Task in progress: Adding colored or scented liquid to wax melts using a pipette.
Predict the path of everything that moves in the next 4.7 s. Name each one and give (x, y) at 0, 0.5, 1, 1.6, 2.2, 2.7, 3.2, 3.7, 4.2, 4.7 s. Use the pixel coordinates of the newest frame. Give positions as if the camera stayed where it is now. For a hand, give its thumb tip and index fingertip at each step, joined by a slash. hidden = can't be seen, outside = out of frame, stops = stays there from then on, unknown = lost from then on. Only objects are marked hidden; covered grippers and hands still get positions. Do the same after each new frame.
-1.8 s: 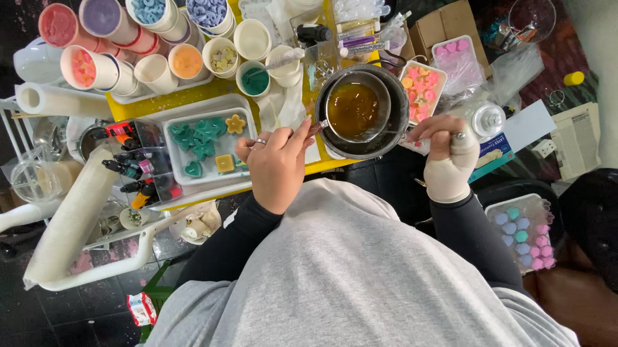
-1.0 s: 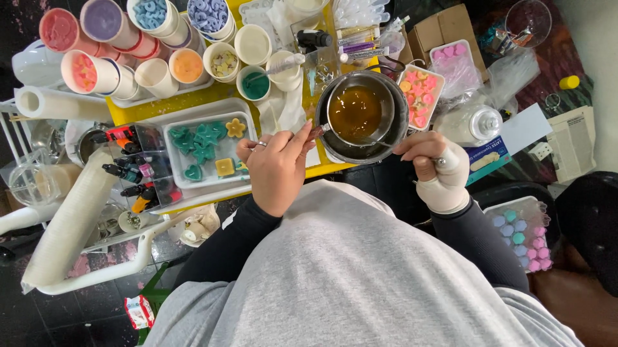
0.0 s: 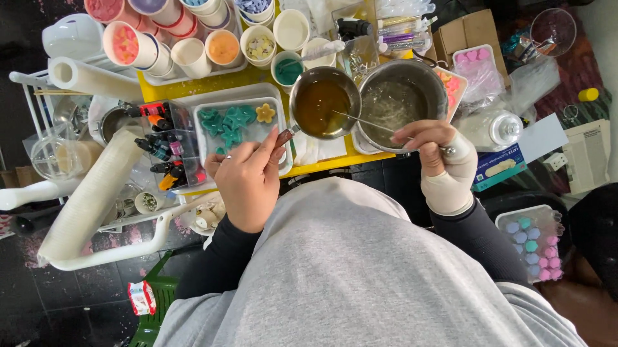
small steel saucepan with brown handle: (325, 103) (310, 110) (306, 119) (305, 118) (286, 110) (275, 111) (307, 107) (324, 110) (317, 114) (321, 122)
thin metal stirring rod with ball end: (386, 129) (327, 152) (301, 150) (294, 148) (280, 141) (280, 141) (280, 141) (280, 141) (296, 142) (310, 143)
clear plastic pipette: hidden hidden hidden hidden hidden hidden (372, 127) (348, 133) (326, 138) (334, 130)
left hand: (282, 150)/(277, 131) (281, 156)/(274, 139) (275, 162)/(270, 145) (275, 160)/(271, 143) (258, 155)/(254, 137) (249, 157)/(243, 141) (275, 150)/(270, 134) (296, 154)/(296, 139) (297, 163)/(296, 144) (308, 172)/(304, 147)
right hand: (424, 145)/(413, 149) (360, 166)/(354, 164) (326, 187)/(321, 174) (313, 170)/(308, 160) (324, 153)/(331, 146) (332, 138)/(336, 128) (362, 166)/(364, 158) (353, 169)/(343, 155) (334, 172)/(319, 160) (334, 165)/(319, 149)

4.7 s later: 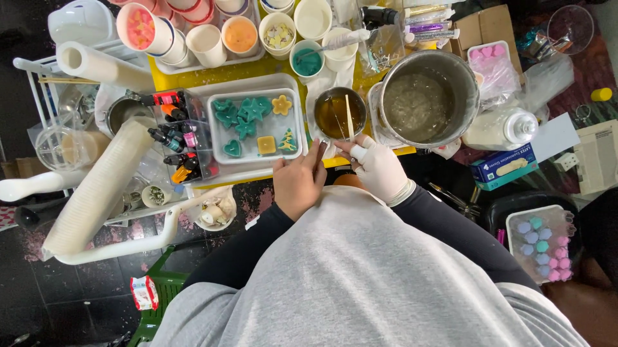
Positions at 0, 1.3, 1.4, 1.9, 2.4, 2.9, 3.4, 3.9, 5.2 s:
small steel saucepan with brown handle: (340, 114) (348, 111) (348, 110) (356, 106) stops
thin metal stirring rod with ball end: (342, 133) (365, 136) (367, 136) (379, 136) (388, 147) (408, 148) stops
clear plastic pipette: (350, 123) (371, 120) (371, 121) (395, 137) (406, 142) (431, 152) (419, 152) (402, 153) (407, 166)
left hand: (321, 165)/(318, 139) (341, 156)/(335, 170) (341, 158)/(337, 170) (330, 157)/(321, 151) (344, 159)/(339, 161) (347, 159)/(322, 159) (343, 159)/(331, 160) stops
right hand: (349, 158)/(334, 142) (362, 156)/(353, 142) (362, 157)/(354, 144) (379, 164)/(372, 149) (391, 171)/(382, 163) (408, 169)/(410, 172) (400, 171)/(401, 173) (394, 182)/(398, 179) (428, 193)/(408, 185)

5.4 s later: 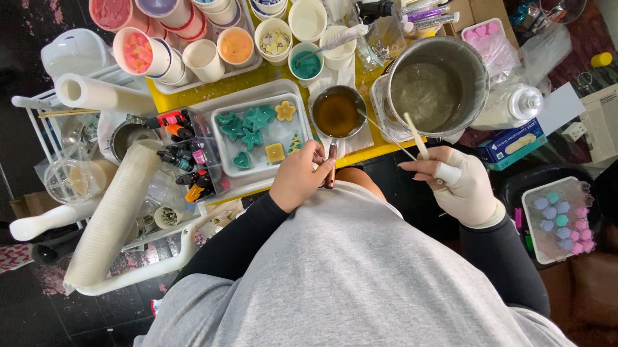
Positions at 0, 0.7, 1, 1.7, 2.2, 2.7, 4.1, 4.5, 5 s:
thin metal stirring rod with ball end: (394, 141) (331, 120) (335, 92) (330, 91) (329, 93) stops
clear plastic pipette: (421, 146) (341, 169) (367, 157) (387, 147) (382, 141) (380, 137) (382, 131) (371, 128) (372, 135)
left hand: (332, 160)/(322, 157) (340, 151)/(345, 154) (326, 130)/(324, 127) (307, 107)/(312, 106) (314, 104)/(313, 104) (306, 106)/(303, 101) (256, 148)/(251, 138) (270, 135)/(256, 107) (267, 129)/(251, 111)
right hand: (421, 176)/(406, 166) (350, 184)/(335, 175) (372, 168)/(357, 157) (384, 167)/(374, 151) (378, 164)/(368, 148) (374, 165)/(363, 146) (386, 151)/(395, 146) (378, 152)/(384, 144) (383, 149)/(395, 141)

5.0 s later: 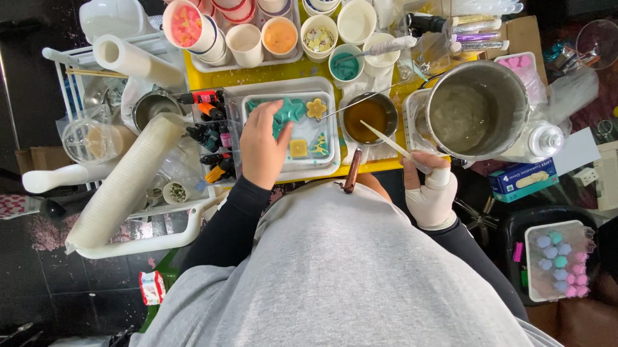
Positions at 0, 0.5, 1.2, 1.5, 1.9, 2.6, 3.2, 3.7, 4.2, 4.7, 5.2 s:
clear plastic pipette: (396, 147) (393, 142) (391, 145) (390, 141) (394, 148) (389, 140) (387, 139) (386, 139) (388, 141) (392, 143) (428, 139)
teal star-shaped wax melt: (288, 111) (324, 150) (320, 143) (322, 145) (323, 145) (328, 145) (326, 146) (326, 143) (327, 142) (329, 139) (349, 134)
left hand: (290, 123)/(279, 103) (321, 170)/(322, 132) (320, 159)/(314, 126) (321, 161)/(316, 129) (322, 161)/(317, 130) (327, 161)/(322, 129) (324, 160)/(319, 128) (326, 159)/(320, 126) (328, 157)/(322, 126) (328, 153)/(324, 123) (345, 148)/(342, 118)
right hand: (405, 162)/(419, 156) (403, 162)/(415, 159) (401, 168)/(408, 162) (403, 160)/(411, 152) (414, 165)/(421, 167) (402, 154)/(409, 157) (397, 152)/(403, 157) (394, 149)/(405, 157) (387, 152)/(405, 157) (392, 154)/(403, 147) (448, 152)/(456, 152)

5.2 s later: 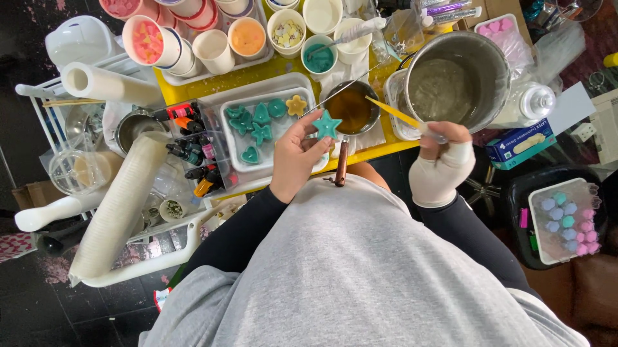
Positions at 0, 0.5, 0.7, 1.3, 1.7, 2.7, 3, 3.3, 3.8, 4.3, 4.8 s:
clear plastic pipette: (406, 119) (430, 137) (423, 140) (409, 147) (405, 149) (401, 149) (401, 147) (405, 146) (402, 145) (405, 141) (407, 136)
teal star-shaped wax melt: (326, 125) (346, 136) (343, 139) (342, 147) stops
left hand: (327, 141)/(320, 111) (346, 154)/(345, 118) (342, 158)/(341, 120) (341, 166)/(339, 129) (341, 166)/(338, 127) stops
right hand: (427, 129)/(434, 128) (486, 158)/(478, 138) (477, 162)/(468, 139) (461, 169)/(454, 145) (456, 172)/(456, 146) (447, 176)/(449, 151) (447, 174)/(449, 149) (450, 173)/(453, 148) (446, 167)/(451, 146) (452, 161)/(455, 139) (452, 148)/(451, 134)

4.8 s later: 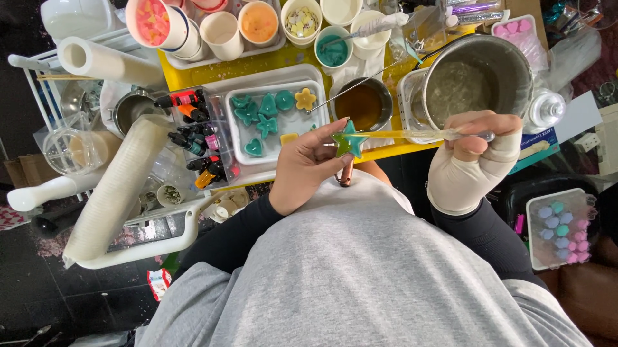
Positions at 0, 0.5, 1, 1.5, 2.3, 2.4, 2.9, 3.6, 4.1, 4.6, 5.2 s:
clear plastic pipette: (423, 134) (421, 120) (411, 118) (413, 114) (427, 123) (429, 125) (439, 128) (458, 130) (393, 119) (366, 135) (366, 124)
teal star-shaped wax melt: (349, 140) (351, 147) (353, 155) (352, 157) (351, 155) (350, 155) (351, 153) (349, 151) (339, 148) (327, 143) (327, 142)
left hand: (347, 161)/(347, 118) (347, 166)/(348, 124) (347, 174)/(352, 133) (346, 176)/(352, 136) (346, 172)/(349, 130) (345, 173)/(349, 131) (346, 172)/(349, 130) (344, 168)/(345, 127) (333, 167)/(336, 129) (324, 162)/(322, 124) (325, 161)/(324, 123)
right hand: (471, 150)/(469, 135) (482, 106)/(466, 107) (469, 86)/(454, 98) (471, 83)/(454, 93) (480, 111)/(472, 108) (482, 115)/(473, 110) (488, 122)/(484, 113) (536, 121)/(531, 107) (406, 115)/(407, 122) (359, 149)/(366, 148) (365, 146)/(367, 142)

